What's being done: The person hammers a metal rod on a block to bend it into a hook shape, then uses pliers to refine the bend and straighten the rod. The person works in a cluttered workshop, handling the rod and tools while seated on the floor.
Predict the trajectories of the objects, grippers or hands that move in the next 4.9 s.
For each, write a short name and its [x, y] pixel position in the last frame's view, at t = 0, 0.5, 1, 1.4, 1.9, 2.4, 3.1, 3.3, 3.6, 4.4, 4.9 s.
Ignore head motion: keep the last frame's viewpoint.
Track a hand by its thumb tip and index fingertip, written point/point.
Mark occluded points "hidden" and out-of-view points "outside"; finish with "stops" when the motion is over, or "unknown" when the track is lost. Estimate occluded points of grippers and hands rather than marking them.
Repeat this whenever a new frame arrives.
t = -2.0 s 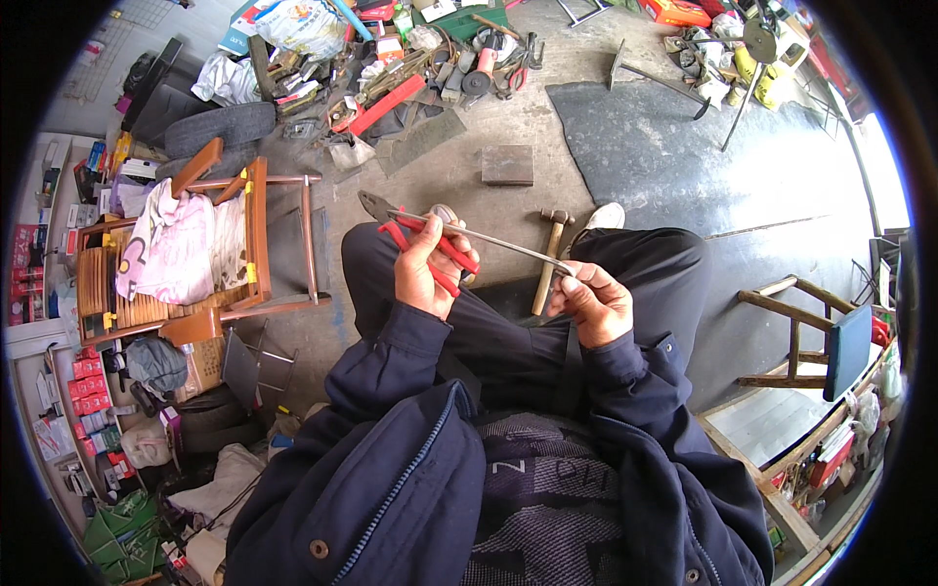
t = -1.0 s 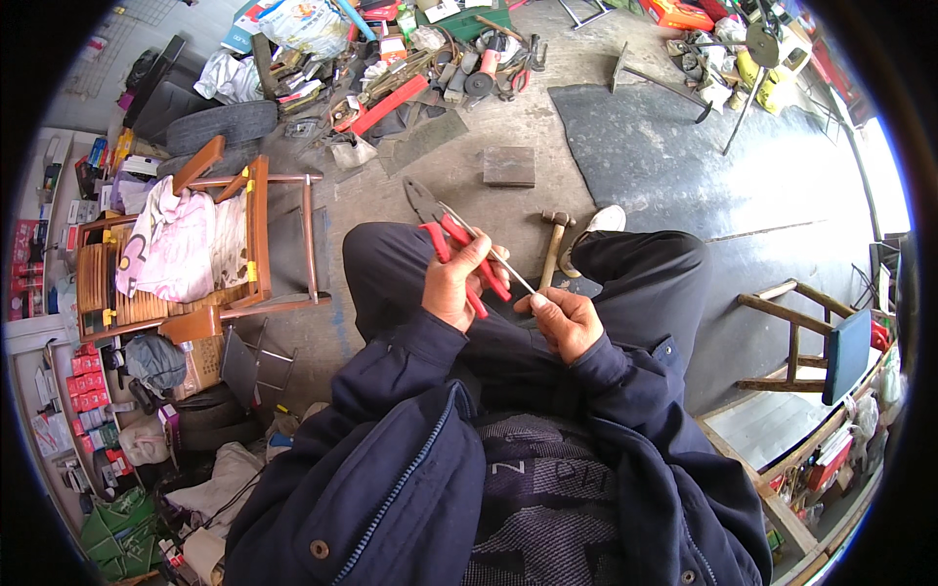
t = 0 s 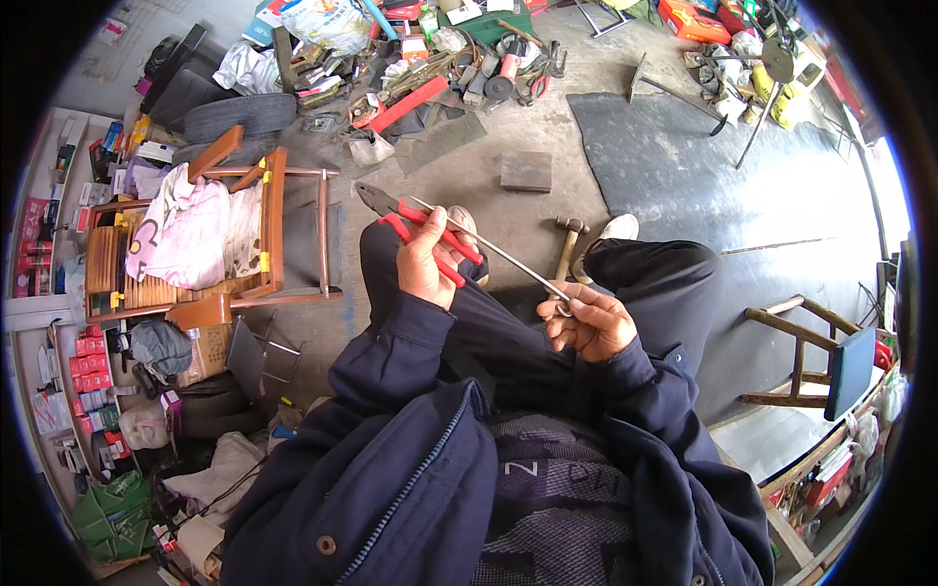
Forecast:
red-handled pliers: [413, 227] [427, 229] [455, 238] [419, 238] [453, 239] [448, 238] [440, 235] [422, 236] [410, 237] [432, 235] [432, 232]
thin metal rod with hooked end: [492, 249] [504, 259] [513, 265] [495, 256] [514, 270] [513, 265] [505, 264] [505, 266] [495, 262] [511, 271] [510, 272]
left hand: [436, 212]/[447, 214] [453, 219]/[462, 219] [478, 229]/[486, 231] [437, 219]/[449, 225] [473, 229]/[478, 230] [476, 230]/[483, 231] [467, 230]/[468, 230] [446, 223]/[449, 223] [428, 221]/[438, 226] [451, 225]/[459, 224] [455, 224]/[460, 222]
right hand: [576, 300]/[551, 285] [569, 299]/[539, 295] [551, 306]/[536, 310] [575, 299]/[554, 294] [564, 302]/[538, 309] [559, 310]/[550, 306] [562, 311]/[552, 305] [568, 313]/[557, 301] [579, 312]/[561, 293] [574, 309]/[555, 312] [563, 326]/[564, 329]

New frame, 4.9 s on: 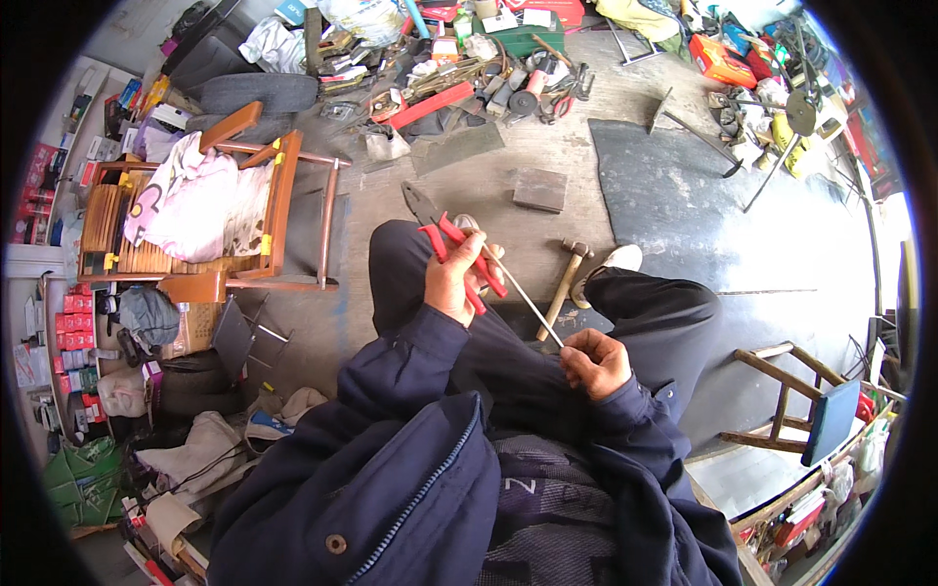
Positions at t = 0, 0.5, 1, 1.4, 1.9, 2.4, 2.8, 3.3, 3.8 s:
red-handled pliers: [448, 242] [448, 242] [447, 240] [444, 240] [437, 240] [431, 245] [445, 254] [473, 263] [489, 266]
thin metal rod with hooked end: [520, 292] [526, 291] [531, 285] [535, 291] [533, 294] [523, 286] [536, 288] [664, 290] [748, 146]
left hand: [473, 237]/[477, 236] [470, 238]/[476, 234] [474, 238]/[477, 230] [470, 235]/[476, 228] [460, 231]/[467, 227] [448, 232]/[459, 237] [468, 248]/[472, 250] [497, 262]/[500, 266] [509, 266]/[510, 272]
right hand: [564, 351]/[564, 353] [570, 343]/[572, 351] [582, 332]/[574, 349] [597, 320]/[558, 334] [606, 319]/[559, 326] [595, 331]/[579, 326] [609, 324]/[607, 331] [657, 286]/[667, 290] [745, 155]/[747, 151]

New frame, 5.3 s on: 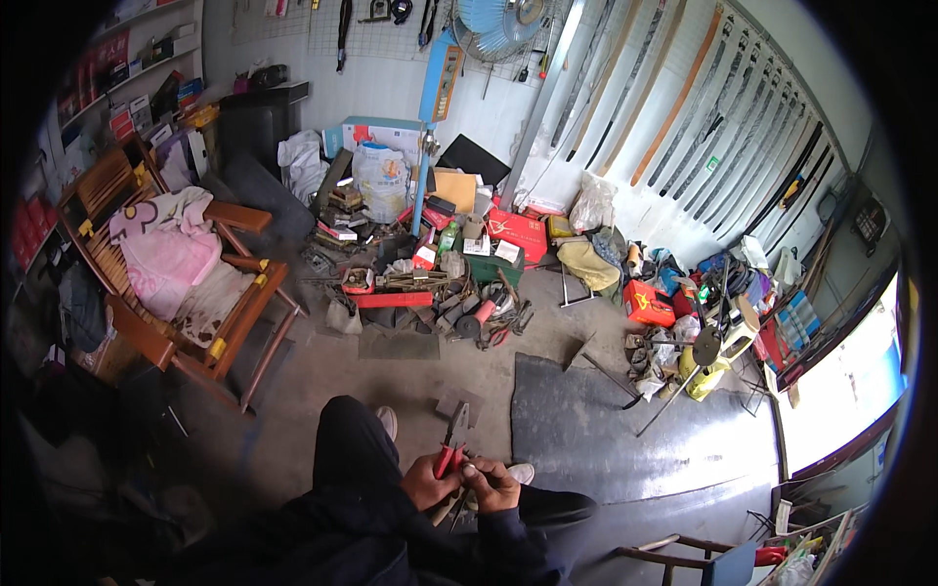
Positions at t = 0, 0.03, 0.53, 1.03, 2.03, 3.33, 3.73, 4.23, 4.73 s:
red-handled pliers: [450, 453] [452, 453] [431, 429] [409, 411] [393, 413] [396, 413] [392, 411] [393, 410] [404, 419]
thin metal rod with hooked end: [466, 476] [468, 475] [460, 477] [447, 467] [437, 475] stops
left hand: [469, 475]/[467, 467] [470, 475]/[468, 467] [452, 446]/[454, 444] [429, 422]/[437, 421] [410, 413]/[415, 416] [407, 413]/[421, 409] [401, 411]/[419, 407] [403, 412]/[419, 406] [422, 433]/[429, 421]
right hand: [467, 471]/[472, 467] [468, 471]/[472, 468] [459, 490]/[458, 484] [457, 512]/[450, 510] [456, 519]/[443, 516] [452, 525]/[448, 523] stops

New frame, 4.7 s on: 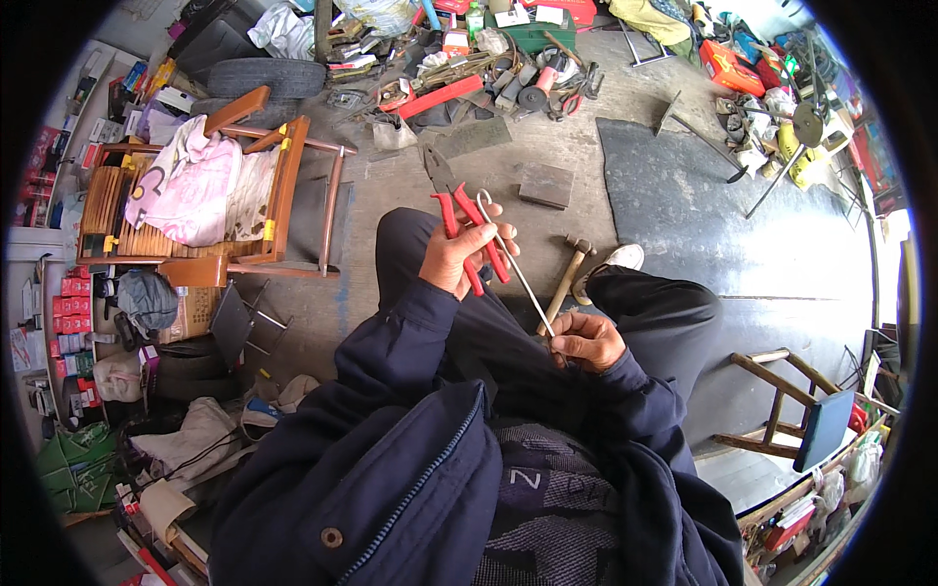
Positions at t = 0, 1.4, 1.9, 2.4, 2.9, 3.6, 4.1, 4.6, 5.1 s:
red-handled pliers: [462, 214] [445, 214] [444, 210] [442, 211] [440, 215] [436, 219] [436, 218] [435, 219] [445, 221]
left hand: [487, 226]/[495, 209] [468, 209]/[475, 206] [462, 209]/[478, 201] [458, 209]/[477, 200] [452, 207]/[471, 197] [444, 209]/[463, 198] [438, 208]/[465, 198] [441, 210]/[461, 205] [460, 217]/[473, 215]

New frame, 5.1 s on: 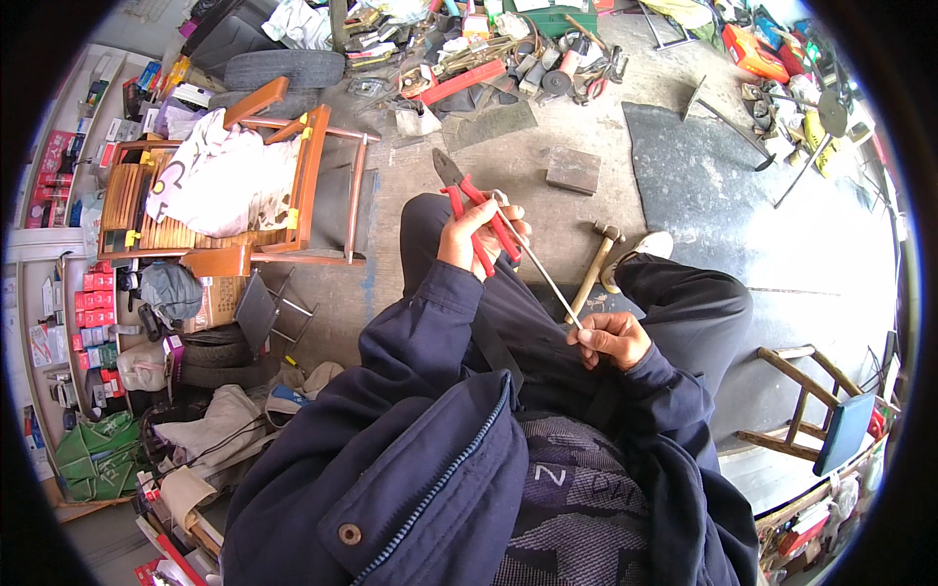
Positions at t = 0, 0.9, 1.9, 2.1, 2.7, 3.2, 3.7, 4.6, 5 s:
red-handled pliers: [471, 207] [475, 208] [488, 212] stops
left hand: [486, 203]/[499, 200] [491, 203]/[505, 201] [509, 212]/[518, 209] [512, 213]/[521, 210] [514, 215]/[520, 213] [517, 216]/[518, 213] stops

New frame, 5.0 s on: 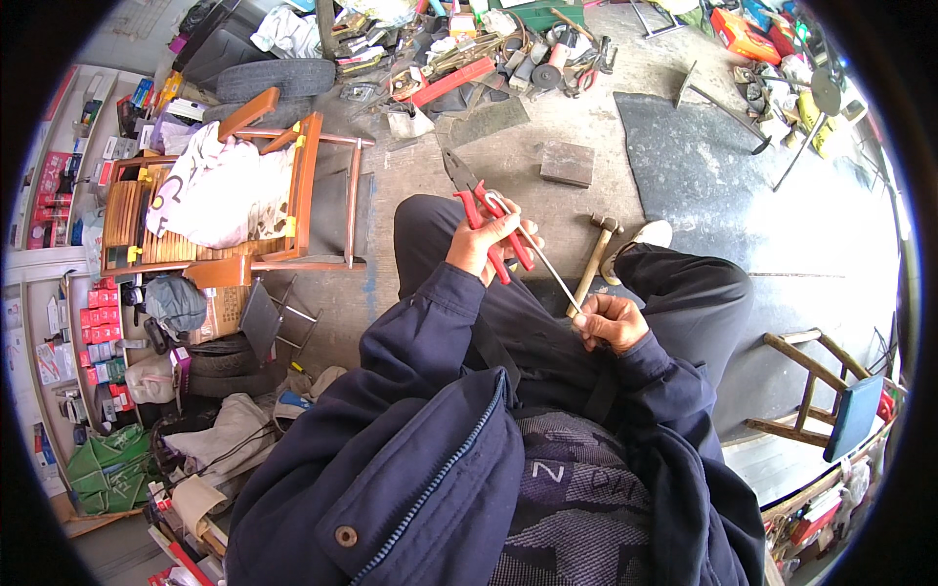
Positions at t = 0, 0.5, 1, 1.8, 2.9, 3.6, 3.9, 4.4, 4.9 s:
red-handled pliers: [482, 209] [482, 209] [470, 209] [463, 214] [477, 214] [520, 238] [545, 267] [544, 256] [495, 200]
thin metal rod with hooked end: [545, 264] [547, 264] [544, 263] [549, 259] [569, 245] [619, 256] [632, 264] [627, 226] [577, 250]
left hand: [511, 216]/[514, 211] [512, 216]/[514, 211] [488, 201]/[498, 204] [484, 206]/[495, 207] [494, 209]/[503, 214] [541, 259]/[540, 254] [562, 302]/[561, 289] [570, 285]/[570, 278] [540, 215]/[543, 207]
right hand: [578, 319]/[581, 323] [575, 320]/[582, 324] [577, 312]/[582, 319] [590, 302]/[589, 306] [628, 285]/[625, 290] [665, 261]/[662, 258] [646, 260]/[641, 256] [616, 271]/[608, 254] [594, 288]/[578, 282]

